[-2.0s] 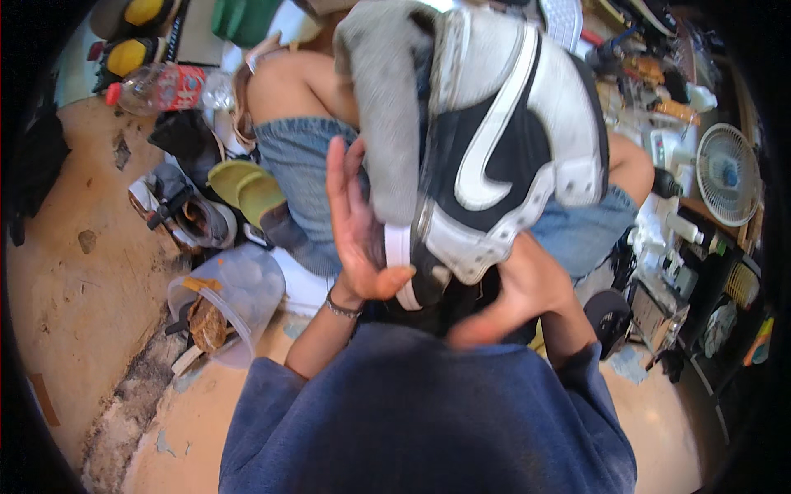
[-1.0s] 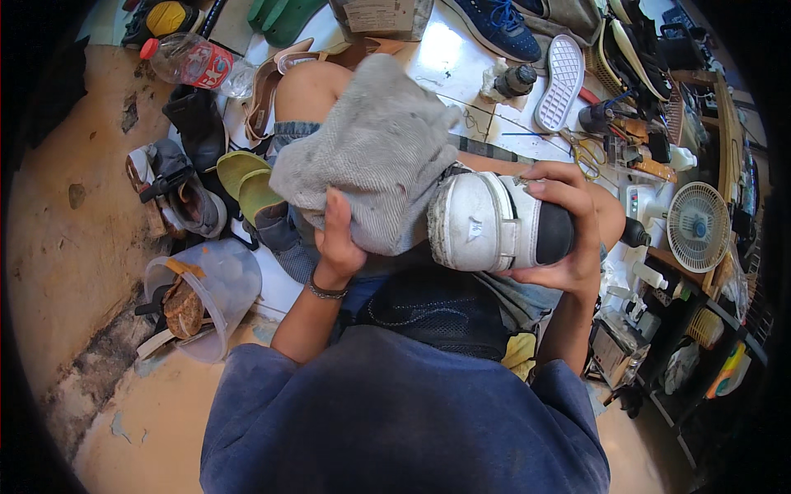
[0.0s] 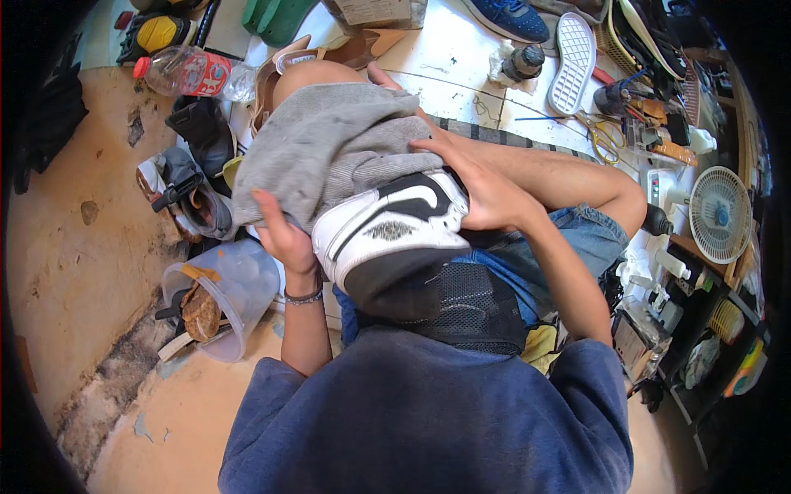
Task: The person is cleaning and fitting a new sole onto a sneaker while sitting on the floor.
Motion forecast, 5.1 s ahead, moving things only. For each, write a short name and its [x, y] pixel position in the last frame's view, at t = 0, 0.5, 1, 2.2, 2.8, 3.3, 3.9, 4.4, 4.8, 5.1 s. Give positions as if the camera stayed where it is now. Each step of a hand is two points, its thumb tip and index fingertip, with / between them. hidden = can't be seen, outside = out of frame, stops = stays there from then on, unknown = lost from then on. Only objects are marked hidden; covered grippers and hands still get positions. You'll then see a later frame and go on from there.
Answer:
black and white high-top sneaker: [398, 235] [445, 216] [553, 170] [540, 214] [534, 213] [527, 210] [523, 212] [522, 214] [544, 204] [490, 234]
white sneaker sole with black tread: hidden [381, 148] [424, 154] [480, 195] [473, 198] [471, 193] [472, 190] [467, 191] [481, 178] [448, 189]
grey cloth: [324, 148] [140, 268] [355, 198] stops
left hand: [262, 191]/[257, 165] [68, 322]/[68, 278] [393, 136]/[390, 43] [476, 230]/[472, 129] [474, 233]/[467, 127] [474, 225]/[455, 126] [465, 210]/[466, 123] [457, 210]/[467, 126] [515, 118]/[523, 81] [569, 137]/[569, 152]
right hand: [434, 221]/[415, 144] [476, 204]/[454, 154] [516, 198]/[502, 145] [509, 234]/[547, 167] [504, 226]/[541, 161] [499, 221]/[532, 163] [507, 228]/[525, 159] [501, 232]/[526, 173] [561, 153]/[575, 99] [577, 219]/[597, 147]

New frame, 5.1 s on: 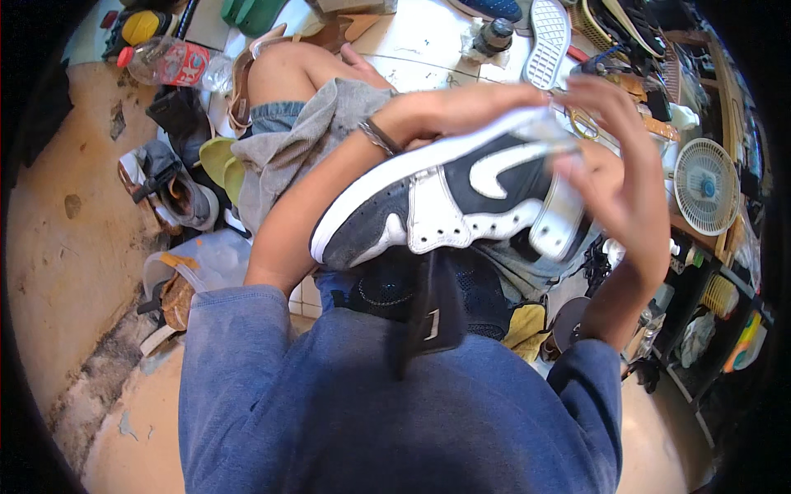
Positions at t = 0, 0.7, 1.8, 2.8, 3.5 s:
black and white high-top sneaker: [463, 198] [442, 230] [450, 230] [467, 232] [450, 225]
white sneaker sole with black tread: [420, 158] [433, 193] [435, 196] [442, 212] [426, 195]
left hand: [540, 99]/[543, 118] [391, 195]/[422, 184] [409, 203]/[427, 191] [437, 249]/[442, 191] [415, 197]/[441, 178]
right hand: [551, 168]/[565, 97] [483, 251]/[461, 209] [476, 225]/[456, 203] [474, 241]/[472, 217] [460, 246]/[452, 204]

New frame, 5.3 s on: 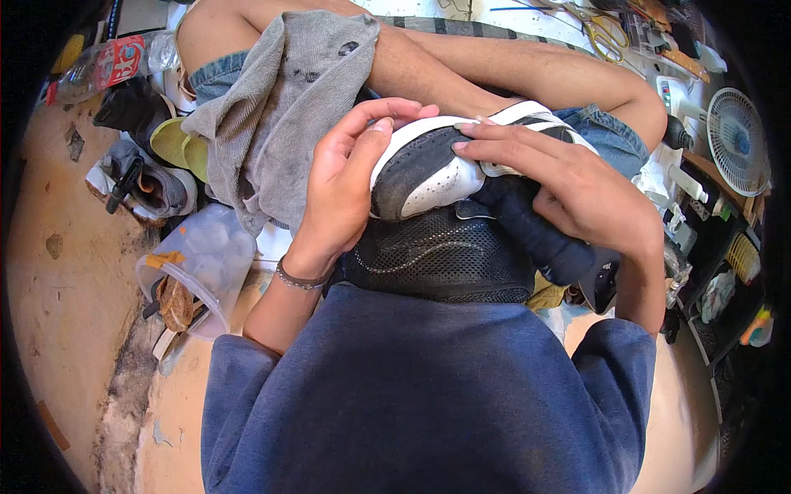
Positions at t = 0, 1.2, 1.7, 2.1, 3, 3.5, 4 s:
black and white high-top sneaker: [457, 170] [466, 167] [481, 175] [504, 187] [522, 182] [489, 166] [498, 192]
white sneaker sole with black tread: [426, 127] [417, 126] [427, 150] [469, 171] [473, 170] [440, 134] [457, 166]
left hand: [388, 119]/[422, 112] [396, 125]/[422, 112] [415, 159]/[450, 127] [463, 212]/[473, 120] [461, 212]/[486, 127] [463, 210]/[436, 116] [451, 243]/[443, 168]
right hand: [549, 182]/[472, 149] [464, 153]/[447, 138] [473, 159]/[461, 145] [505, 180]/[498, 161] [508, 181]/[501, 152] [485, 152]/[486, 121] [496, 194]/[488, 165]

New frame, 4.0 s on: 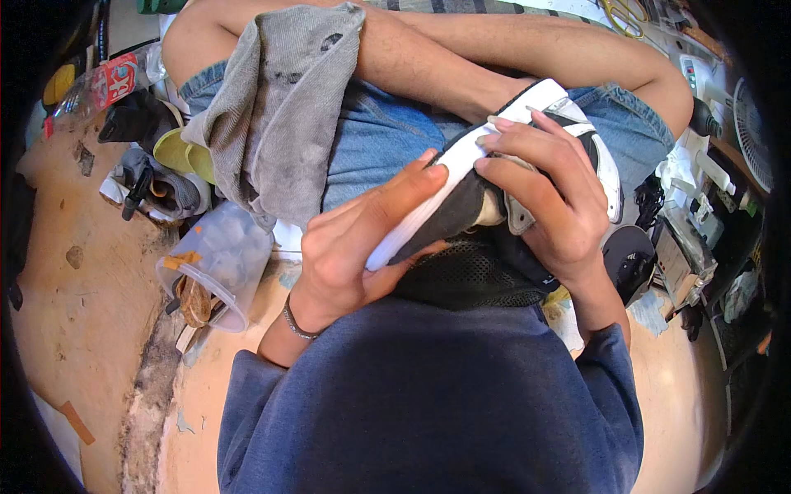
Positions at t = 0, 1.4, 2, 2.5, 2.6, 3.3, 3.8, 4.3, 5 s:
black and white high-top sneaker: [501, 191] [497, 191] [498, 188] [513, 173] [514, 168] [494, 166] [490, 65] [448, 204] [451, 269]
white sneaker sole with black tread: [455, 164] [450, 160] [454, 166] [451, 160] [452, 159] [443, 156] [365, 56] [361, 133] [384, 187]
left hand: [449, 247]/[436, 169] [444, 179]/[477, 119] [443, 169]/[481, 125] [445, 150]/[479, 127] [443, 146]/[476, 123] [449, 137]/[466, 113] [246, 27]/outside [346, 26]/outside [393, 60]/[458, 57]
right hand: [501, 192]/[490, 162] [498, 208]/[486, 163] [538, 218]/[521, 186] [488, 228]/[471, 199] [489, 225]/[471, 196] [484, 207]/[478, 162] outside [703, 182]/[710, 83] [497, 204]/[417, 168]

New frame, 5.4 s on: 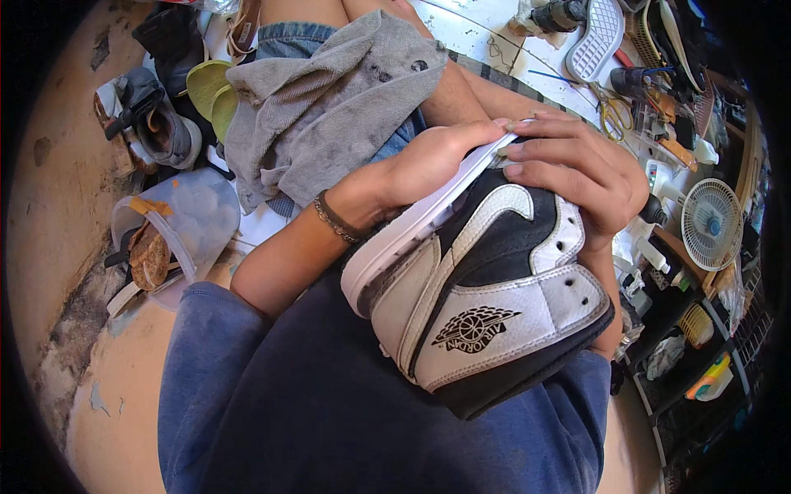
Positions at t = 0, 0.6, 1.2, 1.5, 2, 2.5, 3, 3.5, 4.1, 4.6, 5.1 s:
black and white high-top sneaker: [480, 278] [448, 298] [575, 131] [594, 130] [596, 139] [593, 141] [606, 162] [605, 159] [599, 160] [596, 149] [589, 146]
white sneaker sole with black tread: [420, 216] [408, 234] [471, 84] [499, 119] [467, 84] [467, 76] [477, 92] [499, 94] [492, 102] [485, 98] [500, 113]
left hand: [494, 125]/[515, 151] [496, 140]/[522, 165] [509, 119]/[512, 92] [513, 52]/[524, 37] [402, 24]/outside [458, 82]/[488, 64] [449, 82]/[483, 53] [490, 98]/[501, 43] [439, 92]/[458, 57] [438, 89]/[470, 62] [498, 92]/[497, 44]
right hand: [531, 203]/[512, 163] [505, 230]/[483, 192] [539, 181]/[541, 163] [553, 207]/[567, 142] [551, 169]/[579, 141] [491, 189]/[513, 146] [501, 176]/[528, 155] [509, 183]/[529, 155] [507, 206]/[518, 169] [539, 185]/[536, 169] [569, 228]/[561, 171]

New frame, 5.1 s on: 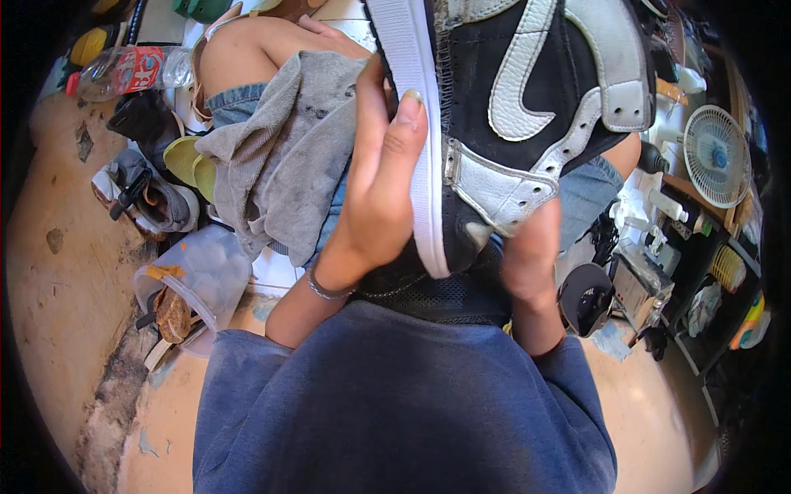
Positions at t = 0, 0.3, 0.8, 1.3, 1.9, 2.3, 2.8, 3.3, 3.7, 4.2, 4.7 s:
black and white high-top sneaker: [531, 117] [495, 166] [464, 230] [462, 253] [459, 265] [474, 259] [481, 231] [504, 240] [515, 240] [500, 223] [492, 228]
white sneaker sole with black tread: [420, 117] [409, 154] [414, 199] [413, 217] [416, 243] [426, 249] [435, 221] [463, 221] [479, 221] [461, 198] [448, 197]
left hand: [401, 101]/[403, 48] [423, 112]/[465, 126] [440, 161]/[474, 172] [435, 169]/[477, 177] [446, 187]/[487, 187] [449, 193]/[465, 177] [417, 206]/[463, 160] [459, 285]/[484, 196] [475, 270]/[490, 196] [454, 225]/[470, 173] [434, 218]/[460, 177]
right hand: [537, 211]/[521, 151] [595, 267]/[689, 177] [516, 224]/[469, 193] [529, 238]/[471, 211] [510, 268]/[467, 233] [490, 291]/[470, 245] [523, 232]/[495, 201] [546, 240]/[527, 213] [533, 238]/[517, 203] [500, 214]/[496, 186] [501, 221]/[488, 201]

